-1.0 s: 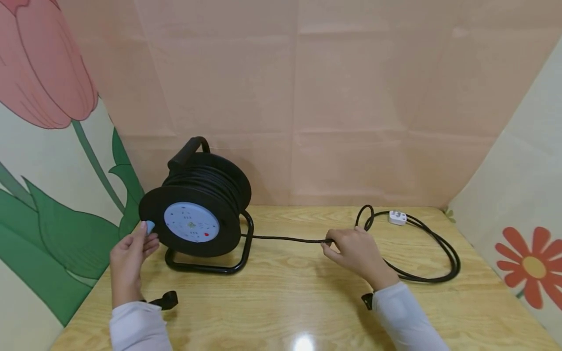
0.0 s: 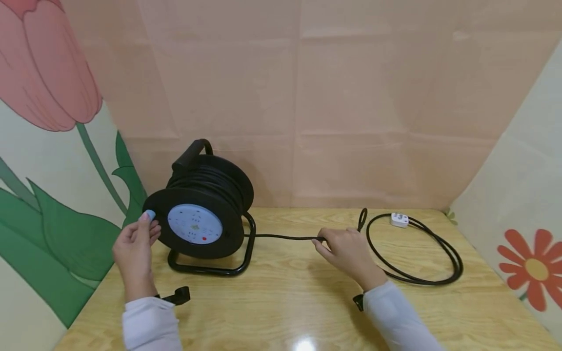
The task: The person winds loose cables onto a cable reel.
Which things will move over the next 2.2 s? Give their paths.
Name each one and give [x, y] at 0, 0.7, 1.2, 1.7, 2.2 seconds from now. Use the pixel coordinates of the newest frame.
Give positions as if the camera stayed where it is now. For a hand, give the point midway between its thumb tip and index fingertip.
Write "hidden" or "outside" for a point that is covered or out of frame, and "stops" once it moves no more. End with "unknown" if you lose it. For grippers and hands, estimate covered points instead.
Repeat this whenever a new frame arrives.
left hand: [163, 217] [166, 209] [172, 202] [184, 198] [201, 198]
right hand: [331, 241] [321, 233] [314, 227] [313, 229] [309, 230]

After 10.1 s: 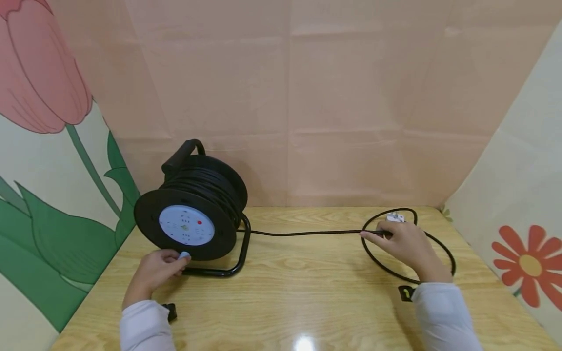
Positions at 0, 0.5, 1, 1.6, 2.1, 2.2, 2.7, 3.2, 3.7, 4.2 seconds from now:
left hand: [201, 261] [191, 258] [183, 253] [176, 247] [171, 244] [170, 243] [164, 236] [154, 222] [153, 216] [156, 208]
right hand: [385, 239] [387, 238] [386, 239] [385, 239] [380, 240] [380, 240] [378, 242] [374, 240] stops

